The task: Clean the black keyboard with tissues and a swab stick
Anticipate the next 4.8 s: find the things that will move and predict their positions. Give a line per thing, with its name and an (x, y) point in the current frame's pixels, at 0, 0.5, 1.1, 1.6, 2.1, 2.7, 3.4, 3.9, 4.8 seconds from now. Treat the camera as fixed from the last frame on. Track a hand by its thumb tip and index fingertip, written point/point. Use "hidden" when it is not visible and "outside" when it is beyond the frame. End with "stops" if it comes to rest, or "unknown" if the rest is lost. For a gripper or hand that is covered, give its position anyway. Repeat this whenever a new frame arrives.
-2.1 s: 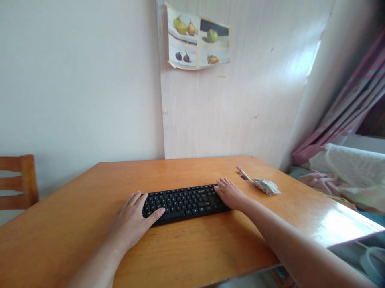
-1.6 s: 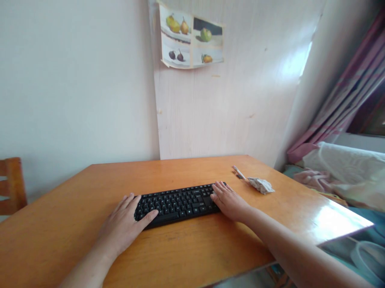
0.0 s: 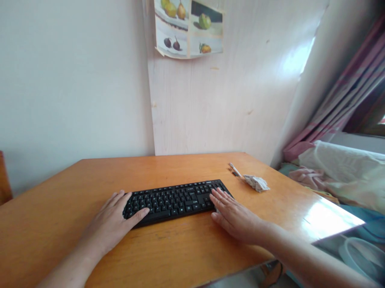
white tissue: hidden hidden hidden hidden hidden hidden hidden (126, 195) (102, 221)
left hand: (142, 211)/(129, 193) (144, 210)/(130, 194) (132, 196)/(132, 191) (70, 193)/(110, 190) (69, 194)/(110, 190) (73, 194)/(109, 191) (70, 196)/(110, 191) (68, 201)/(108, 193) (67, 203)/(108, 194)
right hand: (214, 215)/(210, 196) (183, 230)/(184, 202) (194, 217)/(196, 193) (108, 247)/(128, 208) (120, 246)/(133, 209) (210, 196)/(215, 182) (124, 211)/(140, 191) (129, 198)/(121, 191) (115, 222)/(85, 225)

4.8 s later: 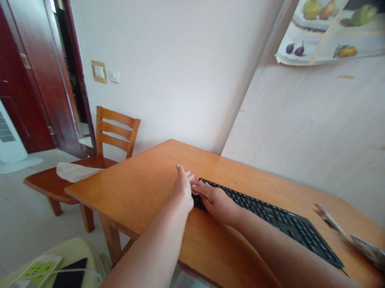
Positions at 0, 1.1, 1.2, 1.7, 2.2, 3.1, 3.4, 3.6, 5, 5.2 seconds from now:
white tissue: (195, 190) (205, 202) (206, 202) (213, 197) (215, 200) (231, 198) (232, 202) (236, 209) (260, 205) (265, 219)
left hand: (178, 166)/(192, 171) (182, 165)/(196, 171) (185, 164)/(197, 171) (190, 164)/(198, 171) (211, 178)/(212, 182) (216, 191)/(208, 182) stops
right hand: (203, 196)/(186, 187) (216, 209)/(199, 200) (218, 210)/(201, 201) (222, 203)/(207, 194) (224, 208)/(207, 199) (240, 207)/(225, 196) (243, 211)/(226, 199) (248, 221)/(230, 207) (270, 215)/(254, 203) (278, 232)/(256, 215)

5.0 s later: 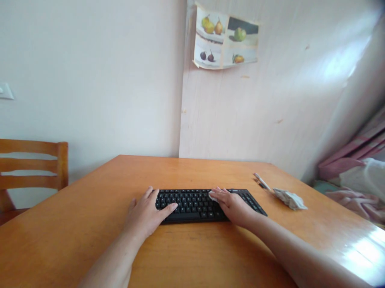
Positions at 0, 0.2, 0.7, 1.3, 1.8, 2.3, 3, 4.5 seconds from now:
white tissue: (212, 196) (216, 208) (220, 195) (218, 191) (228, 200) (234, 202) (239, 207) (240, 207)
right hand: (220, 202)/(208, 196) (226, 215)/(209, 207) (229, 201)/(216, 195) (227, 197)/(214, 192) (237, 207)/(222, 200) (244, 209)/(228, 202) (251, 217)/(234, 207) (249, 214)/(236, 205)

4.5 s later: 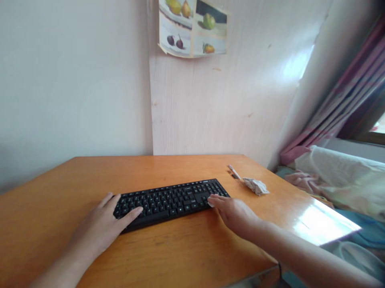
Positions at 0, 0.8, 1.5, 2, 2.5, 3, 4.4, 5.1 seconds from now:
white tissue: (211, 202) (193, 188) (200, 204) (181, 213) (219, 192) (172, 202) (174, 197) (215, 187)
left hand: (136, 208)/(119, 195) (138, 208)/(122, 195) (139, 208)/(122, 195) (139, 208)/(123, 195) (140, 207)/(122, 196) (135, 201)/(126, 197) (88, 191)/(111, 190) (91, 190)/(109, 191)
right hand: (220, 206)/(208, 200) (196, 186)/(194, 186) (205, 205)/(204, 209) (185, 211)/(182, 216) (221, 193)/(218, 194) (178, 200)/(176, 205) (179, 196)/(176, 198) (218, 187)/(214, 188)

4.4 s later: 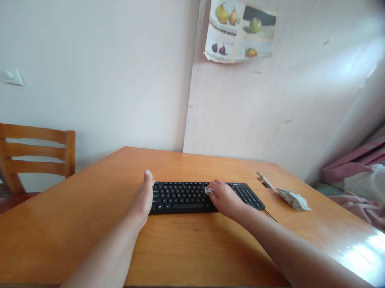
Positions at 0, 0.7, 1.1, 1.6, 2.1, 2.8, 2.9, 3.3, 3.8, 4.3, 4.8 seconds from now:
black keyboard: (205, 197) (205, 197) (205, 197) (205, 197) (205, 197) (210, 194) (210, 194) (214, 185) (207, 185) (214, 183) (213, 184)
white tissue: (209, 191) (249, 190) (279, 192) (300, 197) (296, 199) stops
left hand: (145, 173)/(154, 176) (147, 172)/(153, 177) (147, 172)/(153, 177) (149, 173)/(151, 175) (151, 175)/(151, 179) (160, 182)/(154, 197) (160, 182)/(155, 196) (157, 177)/(159, 178) unknown
right hand: (211, 192)/(208, 193) (249, 191)/(245, 191) (278, 192)/(273, 190) (272, 188)/(269, 186) (256, 193)/(259, 204) (254, 193)/(251, 198) (254, 193)/(251, 198) (260, 190)/(254, 188) stops

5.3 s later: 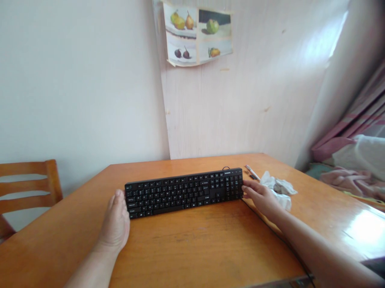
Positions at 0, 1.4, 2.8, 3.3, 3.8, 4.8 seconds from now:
black keyboard: (185, 192) (185, 192) (206, 206) (243, 219) (299, 233) (333, 211)
left hand: (120, 190)/(134, 189) (121, 190)/(134, 190) (147, 183)/(151, 190) (171, 180)/(176, 191) (197, 170)/(201, 180) (197, 169)/(202, 174)
right hand: (241, 187)/(236, 183) (242, 188)/(235, 183) (271, 188)/(270, 193) (325, 205)/(305, 214) outside/(364, 232) outside

